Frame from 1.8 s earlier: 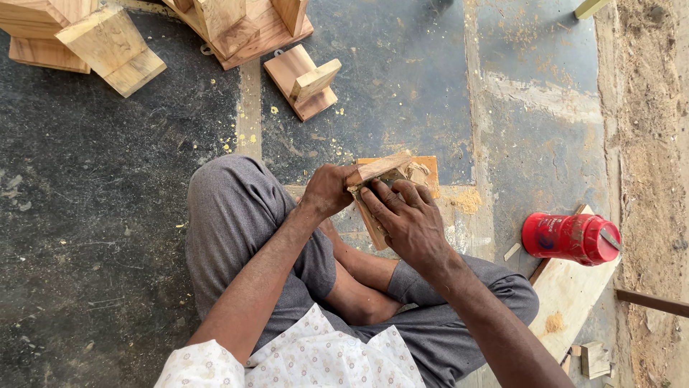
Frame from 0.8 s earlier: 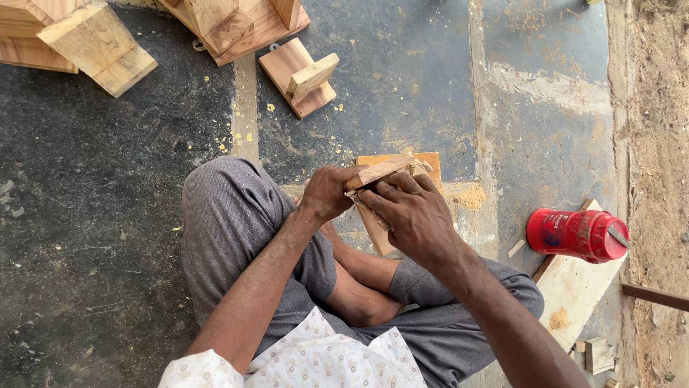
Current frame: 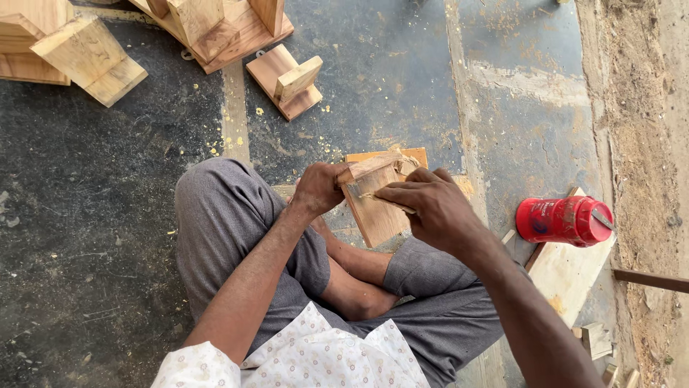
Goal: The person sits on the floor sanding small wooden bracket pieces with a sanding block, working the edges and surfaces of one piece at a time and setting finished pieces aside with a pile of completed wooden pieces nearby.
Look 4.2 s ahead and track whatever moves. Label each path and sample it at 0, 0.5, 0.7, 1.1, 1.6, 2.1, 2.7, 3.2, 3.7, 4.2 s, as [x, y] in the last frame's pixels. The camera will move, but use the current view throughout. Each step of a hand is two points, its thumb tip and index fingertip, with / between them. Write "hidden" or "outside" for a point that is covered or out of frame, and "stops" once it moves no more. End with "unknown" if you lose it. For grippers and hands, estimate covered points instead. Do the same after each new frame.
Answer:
wooden bracket with metal hanger: [376, 196] [379, 168] [386, 162] [381, 162] [379, 148] [378, 139] [377, 135] [367, 130] [359, 125] [342, 106]
flat dark metal putty scraper: [394, 204] [381, 187] [422, 228] [478, 151] [433, 47] [430, 43] [429, 44] [423, 34] [450, 51] [471, 124]
left hand: [354, 184]/[353, 171] [360, 159]/[354, 150] [360, 151]/[358, 142] [366, 152]/[363, 141] [346, 132]/[346, 115] [332, 124]/[325, 136] [350, 127]/[330, 143] [313, 90]/[318, 106] [339, 119]/[344, 123] [293, 100]/[310, 117]
right hand: [411, 210]/[379, 192] [392, 192]/[368, 183] [437, 233]/[406, 218] [506, 150]/[489, 138] [443, 53]/[444, 39] [441, 46]/[444, 34] [441, 44]/[442, 35] [429, 38]/[433, 27] [480, 40]/[467, 35] [501, 122]/[487, 107]

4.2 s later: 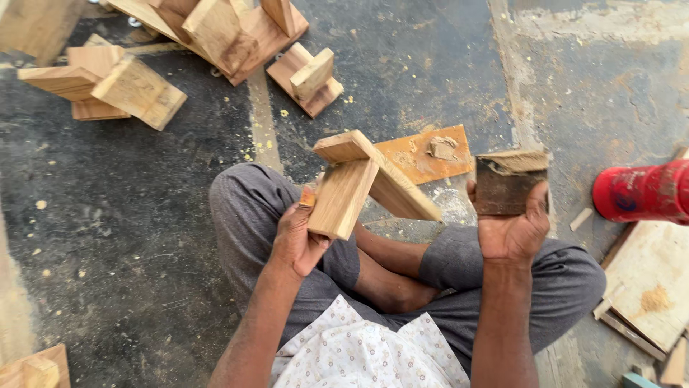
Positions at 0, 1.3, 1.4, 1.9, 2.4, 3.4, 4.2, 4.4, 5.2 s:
wooden bracket with metal hanger: [358, 181] [370, 178] [370, 175] [370, 149] [346, 176] [366, 146] [360, 137] [365, 133] [375, 131]
flat dark metal putty scraper: [510, 183] [455, 165] [423, 155] [448, 168] [484, 155] [426, 128] [455, 124] [444, 135] [445, 93]
left hand: [306, 190]/[329, 194] [349, 167]/[355, 148] [349, 164]/[356, 146] [343, 135]/[352, 125] [323, 135]/[314, 159] [307, 127]/[323, 153] [337, 73]/[339, 78] [345, 64]/[347, 78] [358, 63]/[354, 89]
right hand: [548, 183]/[530, 161] [458, 166]/[427, 148] [441, 157]/[405, 137] [469, 163]/[429, 164] [489, 166]/[482, 143] [448, 122]/[442, 105] [461, 125]/[457, 106] [447, 141]/[441, 125] [459, 96]/[437, 81]

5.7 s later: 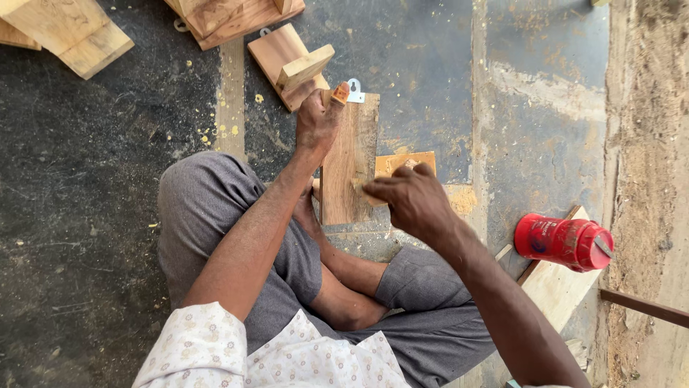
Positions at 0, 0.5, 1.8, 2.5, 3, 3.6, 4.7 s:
flat dark metal putty scraper: [371, 193] [369, 130] [364, 217] [365, 203] [347, 197] [386, 158] [371, 132]
right hand: [394, 198]/[364, 189] [396, 135]/[367, 121] [384, 219]/[355, 203] [391, 214]/[362, 191] [369, 201]/[344, 186] [386, 164]/[384, 142] [396, 142]/[376, 127]

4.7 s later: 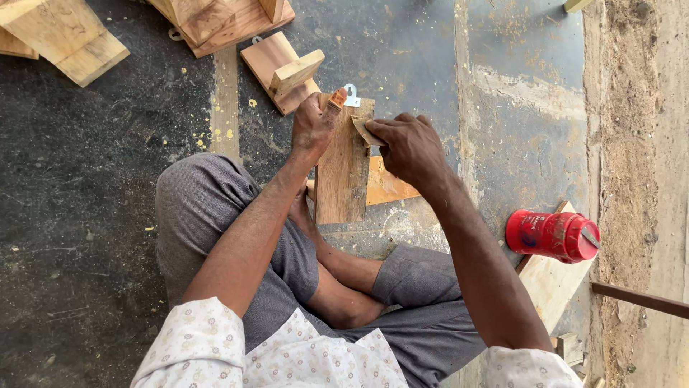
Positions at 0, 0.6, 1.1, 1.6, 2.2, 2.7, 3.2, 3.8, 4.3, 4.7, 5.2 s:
flat dark metal putty scraper: [365, 131] [380, 124] [356, 202] [358, 127] [344, 190] [337, 168] [392, 206] [353, 198] [353, 212] [434, 233] [434, 253]
left hand: [346, 96]/[330, 113] [343, 91]/[331, 114] [345, 91]/[333, 117] [339, 92]/[329, 115] [336, 91]/[324, 117] [332, 75]/[320, 106] [327, 87]/[315, 98] [331, 82]/[320, 110] [332, 83]/[322, 107] [327, 82]/[325, 100] [323, 94]/[320, 111]
right hand: [389, 140]/[370, 126] [389, 128]/[372, 118] [375, 209]/[358, 195] [386, 136]/[364, 127] [363, 206]/[349, 180] [356, 179]/[335, 156] [404, 219]/[401, 208] [370, 211]/[354, 190] [371, 219]/[350, 206] [427, 237]/[430, 222] [432, 254]/[439, 238]

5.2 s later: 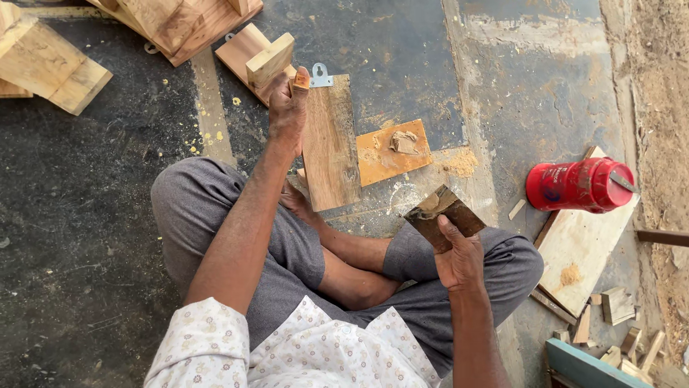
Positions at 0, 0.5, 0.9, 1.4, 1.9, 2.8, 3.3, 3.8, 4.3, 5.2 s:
wooden bracket with metal hanger: [329, 143] [322, 144] [322, 152] [304, 155] [302, 159] [316, 166] [318, 164] [315, 165] [316, 164] [303, 177]
flat dark metal putty scraper: [444, 219] [441, 219] [437, 225] [415, 230] [352, 214] [359, 199] [360, 199] [342, 208] [427, 198] [393, 201]
left hand: [302, 75]/[305, 94] [261, 70]/[297, 72] [270, 76]/[308, 85] [253, 92]/[283, 97] [252, 95]/[282, 100] [261, 98]/[297, 108] [263, 97]/[294, 102] [260, 96]/[294, 101] [264, 83]/[289, 107] [268, 148]/[260, 149]
right hand: [441, 220]/[447, 203] [439, 222]/[446, 204] [435, 228]/[442, 211] [412, 234]/[414, 221] [364, 226]/[350, 199] [360, 211]/[353, 198] [359, 206]/[355, 192] [353, 218]/[347, 201] [424, 200]/[430, 183] [396, 197]/[390, 181]

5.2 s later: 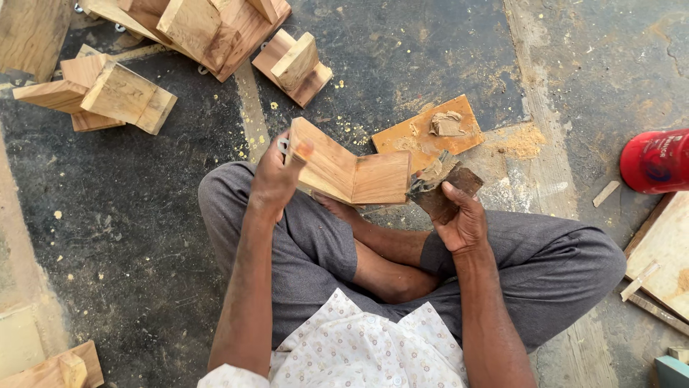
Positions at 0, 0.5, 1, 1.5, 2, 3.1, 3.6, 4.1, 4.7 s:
wooden bracket with metal hanger: [344, 169] [311, 85] [209, 70] [76, 142] [35, 173] [335, 141] [325, 131] [327, 131] [333, 128]
flat dark metal putty scraper: [445, 189] [487, 162] [487, 161] [482, 149] [483, 153] [455, 178] [424, 167] [366, 152] [378, 162]
left hand: [305, 145]/[303, 145] [296, 65]/[265, 25] [154, 66]/[119, 33] outside [6, 174]/outside [320, 135]/[300, 107] [315, 128]/[290, 108] [327, 142]/[298, 114] [334, 144]/[307, 106]
right hand: [446, 185]/[441, 167] [498, 163]/[496, 142] [492, 161]/[493, 140] [486, 145]/[479, 129] [487, 151]/[486, 132] [451, 181]/[449, 168] [419, 171]/[422, 160] [379, 161]/[364, 140] [388, 173]/[370, 162]

